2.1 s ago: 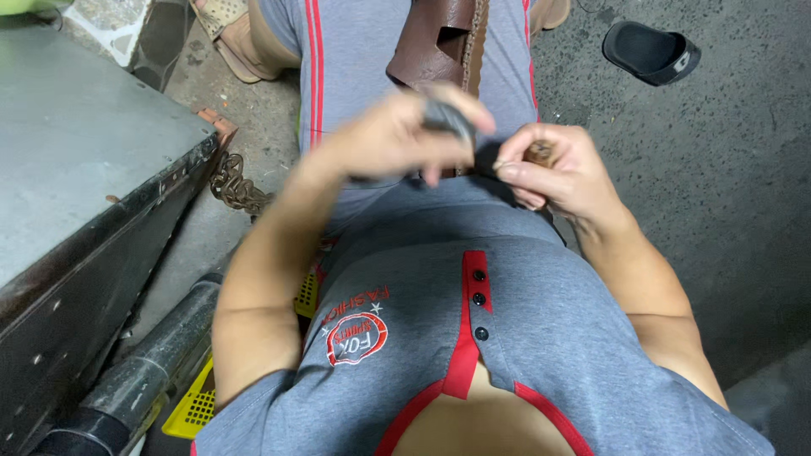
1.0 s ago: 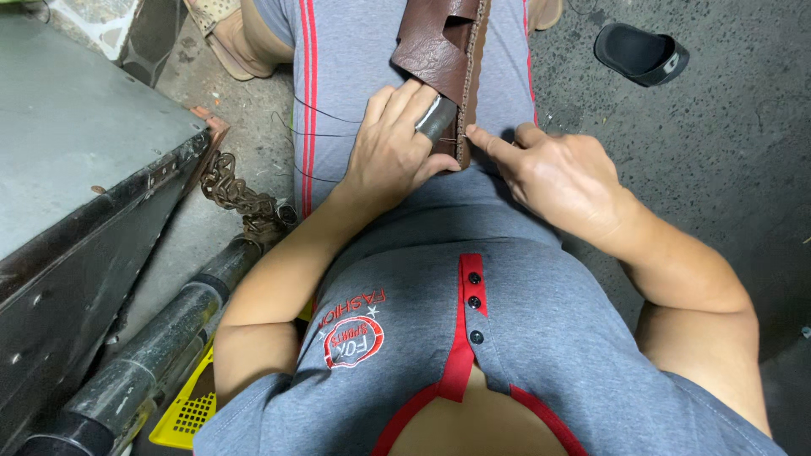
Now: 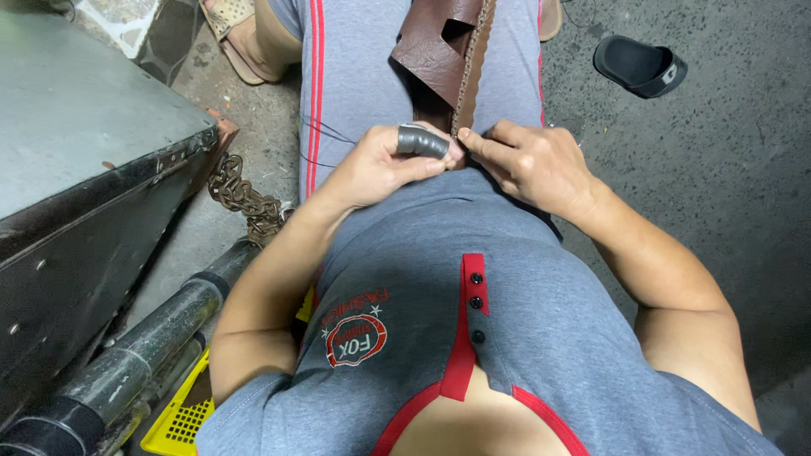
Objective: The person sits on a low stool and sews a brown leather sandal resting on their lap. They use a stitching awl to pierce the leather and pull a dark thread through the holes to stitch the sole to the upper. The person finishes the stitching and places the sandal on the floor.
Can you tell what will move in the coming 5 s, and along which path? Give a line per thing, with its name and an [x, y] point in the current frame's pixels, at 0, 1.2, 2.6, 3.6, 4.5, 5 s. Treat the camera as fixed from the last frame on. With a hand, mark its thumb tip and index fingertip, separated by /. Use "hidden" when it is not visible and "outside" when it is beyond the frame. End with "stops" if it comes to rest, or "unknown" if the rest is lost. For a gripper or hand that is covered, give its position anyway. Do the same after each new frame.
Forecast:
brown leather sandal: [446, 61] [441, 53] [440, 49] [414, 44] [399, 40] [397, 38]
wooden-handled stitching awl: [499, 152] [544, 144] hidden [458, 102] [454, 132] [452, 129]
dark thread: [332, 137] [454, 132] [348, 143] [364, 121] [320, 105] [321, 111]
left hand: [452, 167]/[459, 161] [439, 131]/[439, 116] [458, 146]/[453, 140] [394, 161]/[335, 101] [406, 154]/[376, 156] [401, 166]/[372, 169]
right hand: [478, 152]/[465, 140] [530, 163]/[513, 147] [727, 199]/[756, 178] [424, 116]/[433, 103] [439, 145]/[409, 116] [448, 149]/[412, 121]

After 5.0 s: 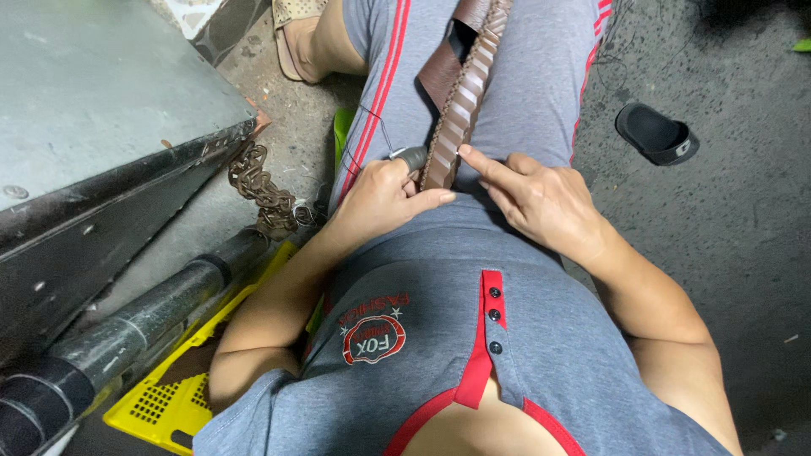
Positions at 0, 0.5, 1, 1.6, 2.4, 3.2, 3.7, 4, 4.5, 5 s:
brown leather sandal: [464, 79] [469, 75] [470, 76] [471, 77] [487, 87] [483, 78] [482, 77] [484, 81] [484, 102] [477, 101]
wooden-handled stitching awl: [497, 170] [490, 168] [488, 168] [484, 165] [499, 177] [495, 174] [489, 171] [490, 171] [498, 188] [497, 182]
dark thread: [378, 129] [377, 127] [383, 127] [386, 129] [388, 135] [387, 130] [388, 132] [390, 133] [417, 194] [436, 164]
left hand: [441, 194]/[413, 191] [441, 196]/[404, 195] [443, 197]/[403, 196] [445, 197]/[404, 197] [450, 203]/[422, 200] [441, 199]/[411, 199] [440, 199]/[411, 197] [445, 203]/[414, 198] [394, 207]/[377, 219] [426, 167]/[423, 168]
right hand: [490, 188]/[461, 156] [468, 179]/[455, 157] [462, 173]/[450, 160] [449, 169]/[446, 160] [477, 184]/[468, 169] [471, 179]/[461, 165] [457, 173]/[452, 164] [455, 175]/[458, 171] [468, 192]/[470, 186] [470, 185]/[469, 179]

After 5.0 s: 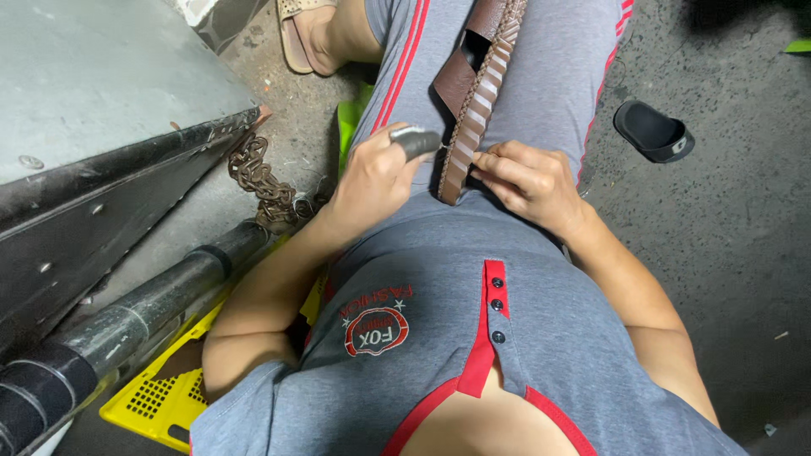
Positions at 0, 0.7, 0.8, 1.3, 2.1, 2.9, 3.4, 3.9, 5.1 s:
brown leather sandal: [482, 86] [486, 82] [484, 84] [494, 78] [487, 72] [485, 64] [488, 65] stops
wooden-handled stitching awl: [501, 167] [512, 172] [512, 171] [543, 180] [576, 185] [561, 167] [563, 169] [565, 169] [544, 174]
dark thread: [441, 148] [442, 158] [444, 160] [498, 164] [530, 173] [529, 161] [534, 160] [536, 158] [521, 164]
left hand: [431, 151]/[428, 152] [437, 162]/[426, 163] [434, 164]/[424, 163] [465, 156]/[455, 150] [518, 161]/[507, 161] [521, 162]/[512, 153] [528, 158]/[518, 149] [524, 157]/[516, 151] [517, 154]/[522, 141]
right hand: [474, 170]/[472, 165] [500, 177]/[482, 157] [502, 181]/[480, 159] [547, 197]/[516, 169] [540, 189]/[549, 165] [524, 164]/[529, 160] [524, 164]/[529, 158] [527, 163]/[531, 157] [517, 182]/[528, 152]

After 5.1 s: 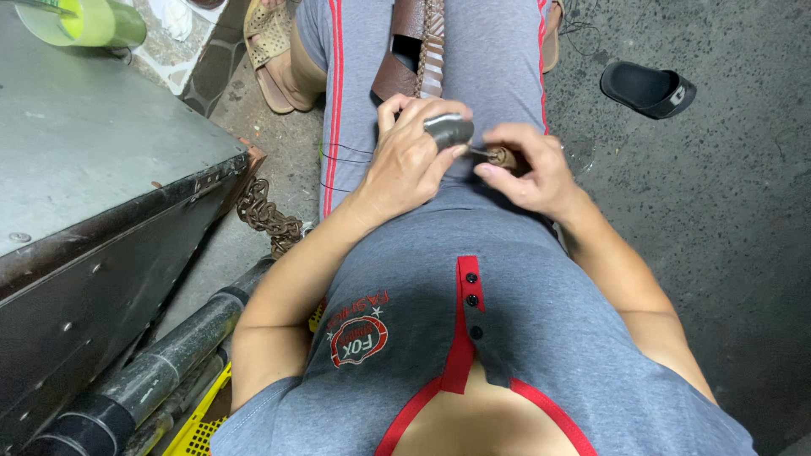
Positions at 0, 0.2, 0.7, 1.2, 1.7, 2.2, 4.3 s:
brown leather sandal: [416, 70] [419, 69] [408, 81] [415, 73] [425, 74] [436, 63] hidden
wooden-handled stitching awl: [502, 157] [484, 158] [545, 180] [599, 153] [503, 162] [519, 146] [523, 89]
dark thread: [474, 152] [455, 153] [460, 149] [487, 147] [463, 155] [451, 158] hidden
left hand: [462, 144]/[465, 130] [444, 172]/[447, 110] [411, 163]/[420, 104] [446, 170]/[403, 87] [456, 177]/[403, 88] [452, 166]/[412, 82] unknown
right hand: [478, 170]/[481, 139] [454, 175]/[454, 142] [530, 175]/[548, 191] [580, 140]/[582, 127] [474, 166]/[472, 158] [490, 166]/[484, 170] [471, 113]/[494, 18]

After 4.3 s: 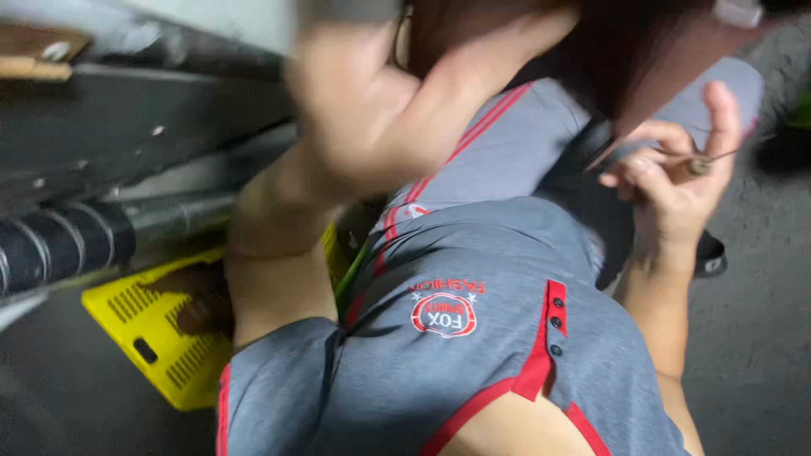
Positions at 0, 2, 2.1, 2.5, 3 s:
wooden-handled stitching awl: [694, 166] [741, 148] [743, 158] outside [782, 225]
brown leather sandal: hidden hidden hidden [737, 41] outside
right hand: [629, 157]/[716, 89] [704, 141]/[724, 99] [712, 142]/[732, 105] outside [741, 207]/[767, 182]

